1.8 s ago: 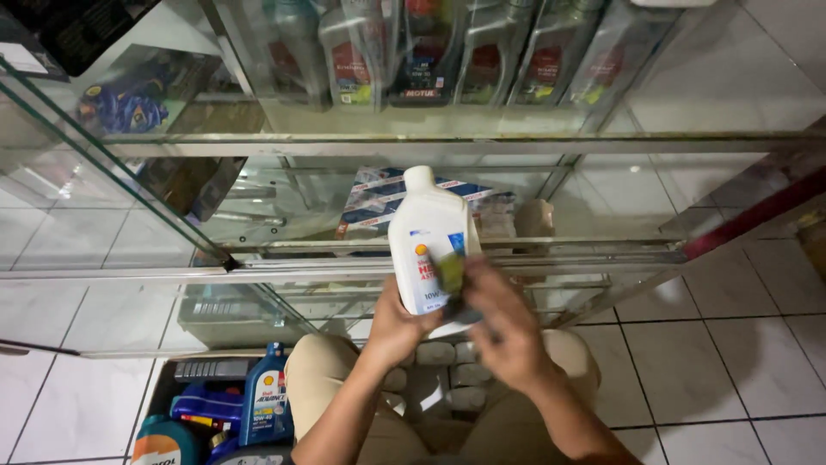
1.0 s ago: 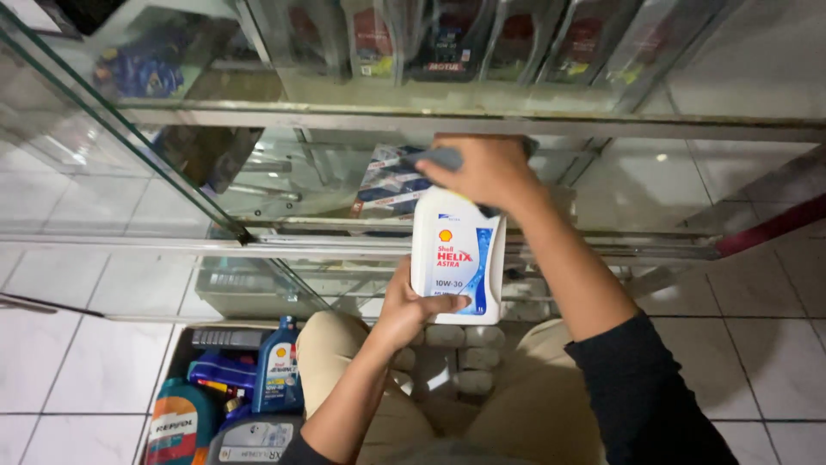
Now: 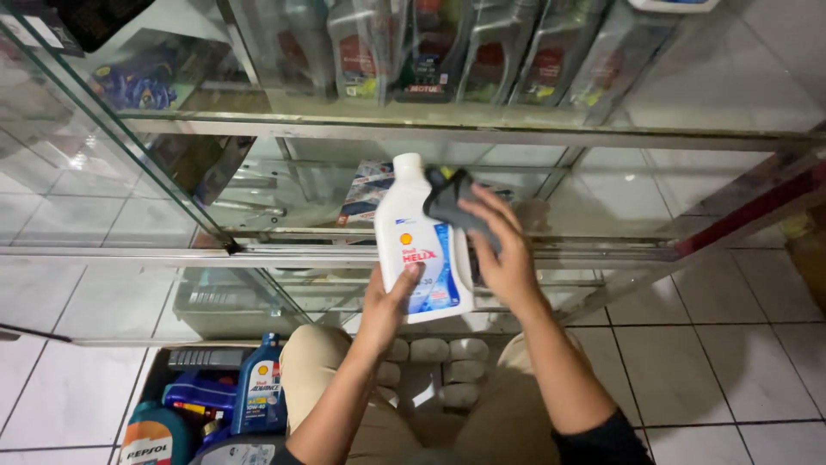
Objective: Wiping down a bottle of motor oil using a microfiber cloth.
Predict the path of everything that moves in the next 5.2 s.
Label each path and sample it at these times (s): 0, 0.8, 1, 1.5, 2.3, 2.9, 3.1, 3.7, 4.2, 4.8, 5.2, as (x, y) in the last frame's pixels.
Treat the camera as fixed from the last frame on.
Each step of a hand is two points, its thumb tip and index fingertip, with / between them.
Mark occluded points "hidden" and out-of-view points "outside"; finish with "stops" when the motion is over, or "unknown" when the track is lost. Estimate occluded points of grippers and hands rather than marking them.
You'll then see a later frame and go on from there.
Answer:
white Shell Helix Astra oil bottle: (422, 245) (527, 175) (582, 61) outside outside outside outside outside outside outside outside
gray and yellow microfiber cloth: (457, 204) (502, 198) (514, 197) stops
left hand: (414, 266)/(419, 257) (510, 235)/(494, 198) (585, 152)/(541, 103) (598, 14)/outside outside (574, 1)/outside outside outside outside (586, 1)/outside outside
right hand: (475, 229)/(468, 199) (564, 255)/(587, 177) (638, 129)/(621, 83) outside (644, 8)/outside (623, 33)/outside (620, 38)/outside (616, 39)/outside (614, 38)/outside (652, 18)/outside (672, 10)/outside

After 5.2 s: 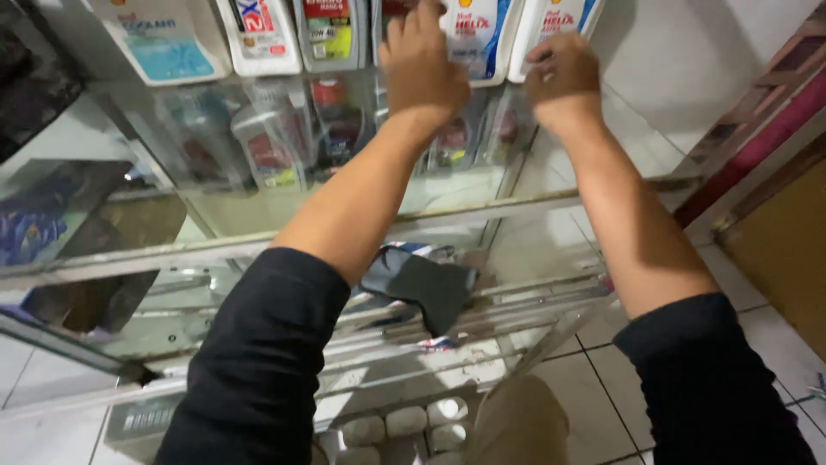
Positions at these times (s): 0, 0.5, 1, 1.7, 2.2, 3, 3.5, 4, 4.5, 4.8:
gray and yellow microfiber cloth: (423, 284) (423, 284) (380, 392) outside outside outside (455, 406) (344, 431) (302, 359) (310, 366)
white Shell Helix Astra oil bottle: hidden outside outside outside outside (407, 460) (389, 435) (382, 367) (366, 360) (368, 357)
left hand: (450, 66)/(433, 10) (370, 354)/(350, 349) (344, 452)/(343, 451) (343, 454)/(343, 453) (352, 461)/(352, 461) outside/(376, 434) outside/(367, 455) (382, 458)/(372, 419) (369, 426)/(360, 394) (369, 426)/(363, 392)
right hand: (536, 68)/(535, 58) (492, 271)/(485, 274) (404, 413)/(415, 380) (452, 458)/(450, 453) (436, 464)/(441, 459) (431, 462)/(438, 443) (464, 375)/(458, 357) (363, 440)/(357, 390) (330, 375)/(304, 332) (339, 379)/(312, 354)

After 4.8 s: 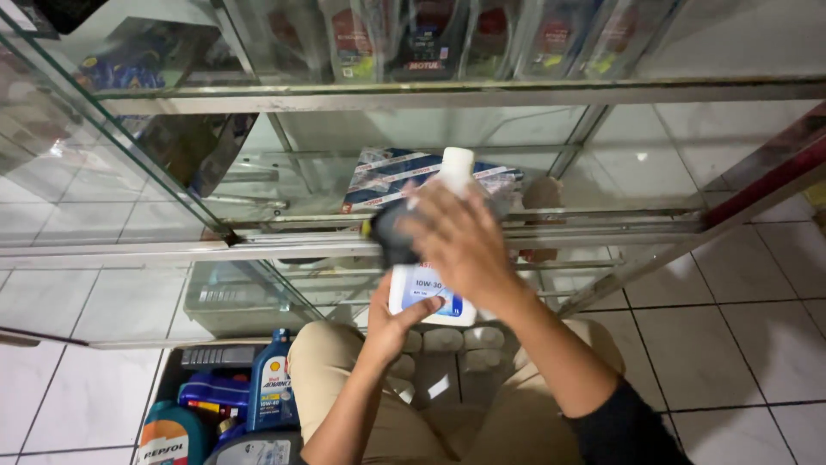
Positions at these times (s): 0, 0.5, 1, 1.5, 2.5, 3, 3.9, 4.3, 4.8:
gray and yellow microfiber cloth: (403, 230) (424, 273) (402, 181) (460, 269) (555, 241) (544, 225) (456, 234) (513, 228) (474, 274)
white Shell Helix Astra oil bottle: (439, 245) (453, 234) (441, 248) (447, 240) (475, 298) (485, 318) (469, 317) (476, 326) (458, 300)
left hand: (430, 306)/(426, 278) (433, 304)/(420, 269) (435, 294)/(426, 272) (433, 299)/(425, 277) (450, 360)/(449, 313) (484, 376)/(471, 317) (472, 360)/(448, 312) (478, 368)/(464, 315) (459, 344)/(449, 297)
right hand: (422, 251)/(402, 223) (433, 292)/(433, 247) (394, 187)/(409, 172) (466, 298)/(487, 256) (551, 276)/(535, 263) (539, 251)/(523, 244) (455, 229)/(472, 218) (530, 244)/(531, 220) (462, 295)/(478, 286)

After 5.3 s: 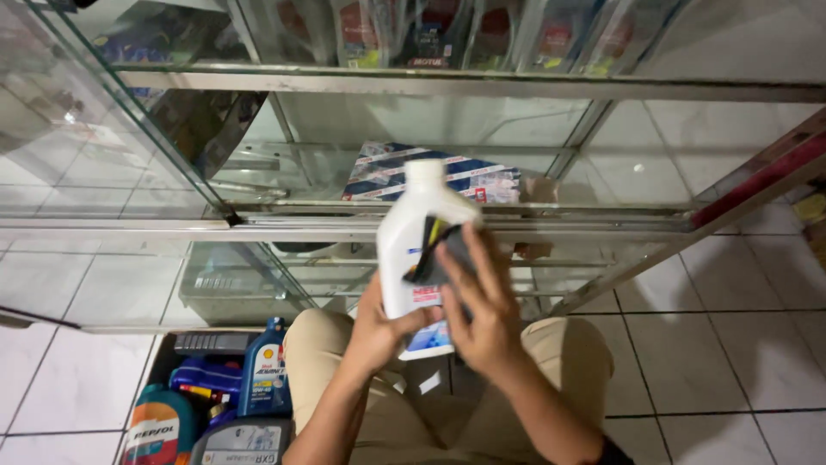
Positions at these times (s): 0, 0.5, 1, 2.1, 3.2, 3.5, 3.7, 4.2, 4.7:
gray and yellow microfiber cloth: (445, 254) (453, 286) (461, 344) (551, 289) (436, 346) (473, 230) (464, 217) (487, 219) (514, 279)
white Shell Helix Astra oil bottle: (426, 261) (442, 252) (431, 267) (459, 270) (467, 240) (472, 273) (461, 273) (477, 286) (459, 255)
left hand: (432, 317)/(418, 269) (411, 287)/(422, 265) (398, 281)/(423, 277) (440, 290)/(452, 264) (441, 306)/(458, 286) (429, 288)/(467, 289) (423, 289)/(460, 290) (440, 302)/(476, 303) (409, 275)/(456, 271)
right hand: (448, 286)/(441, 249) (428, 316)/(430, 274) (414, 385)/(403, 358) (509, 330)/(528, 311) (432, 380)/(426, 312) (471, 245)/(468, 199) (458, 241)/(466, 201) (493, 230)/(491, 199) (513, 305)/(497, 294)

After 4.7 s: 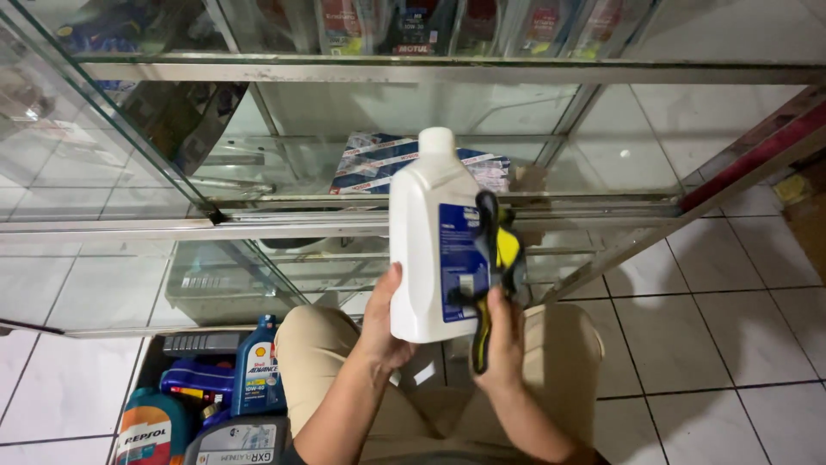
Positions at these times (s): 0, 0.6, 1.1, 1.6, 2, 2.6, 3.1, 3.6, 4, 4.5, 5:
gray and yellow microfiber cloth: (498, 265) (427, 246) (473, 196) (487, 296) (503, 293) (518, 281) (435, 299) (426, 253) (456, 264) (482, 249) (442, 272)
white Shell Helix Astra oil bottle: (441, 243) (442, 262) (446, 279) (423, 250) (422, 272) (431, 258) (455, 241) (451, 228) (430, 252) (443, 289) (441, 296)
left hand: (391, 265)/(439, 259) (422, 302)/(440, 281) (430, 309)/(442, 271) (437, 306)/(384, 238) (440, 328)/(401, 272) (449, 359)/(405, 264) (447, 350)/(430, 281) (438, 344)/(431, 293) (440, 349)/(418, 271) (444, 376)/(430, 297) (437, 379)/(427, 303)
right hand: (497, 291)/(481, 280) (449, 278)/(434, 235) (483, 215)/(490, 178) (485, 326)/(465, 318) (465, 343)/(464, 297) (494, 302)/(498, 283) (437, 344)/(408, 291) (408, 298)/(397, 244) (456, 292)/(455, 255) (476, 258)/(473, 219) (441, 307)/(423, 265)

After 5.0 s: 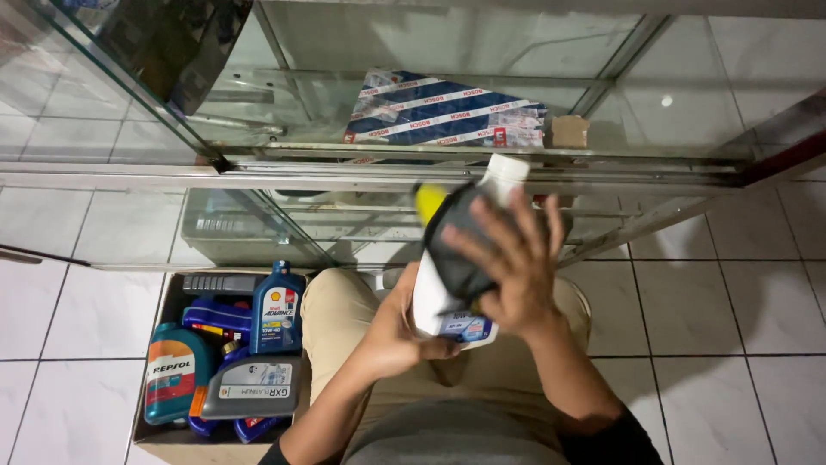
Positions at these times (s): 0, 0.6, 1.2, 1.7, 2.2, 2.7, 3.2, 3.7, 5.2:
gray and yellow microfiber cloth: (467, 243) (500, 217) (476, 221) (461, 251) (527, 251) (546, 251) (553, 239) (486, 284) (489, 209)
white Shell Helix Astra oil bottle: (462, 265) (455, 262) (463, 252) (478, 264) (451, 234) (453, 215) (447, 249) (438, 220) (425, 242)
left hand: (452, 351)/(446, 271) (450, 359)/(446, 277) (460, 344)/(452, 265) (456, 357)/(451, 287) (458, 337)/(436, 250) (468, 318)/(440, 239) (436, 273)/(431, 226) (429, 249)/(424, 217) (430, 287)/(424, 230)
right hand: (462, 281)/(446, 233) (498, 255)/(492, 208) (483, 267)/(465, 214) (470, 307)/(448, 252) (512, 272)/(497, 248) (519, 279)/(515, 250) (538, 261)/(534, 232) (481, 308)/(486, 277) (486, 229)/(488, 204)

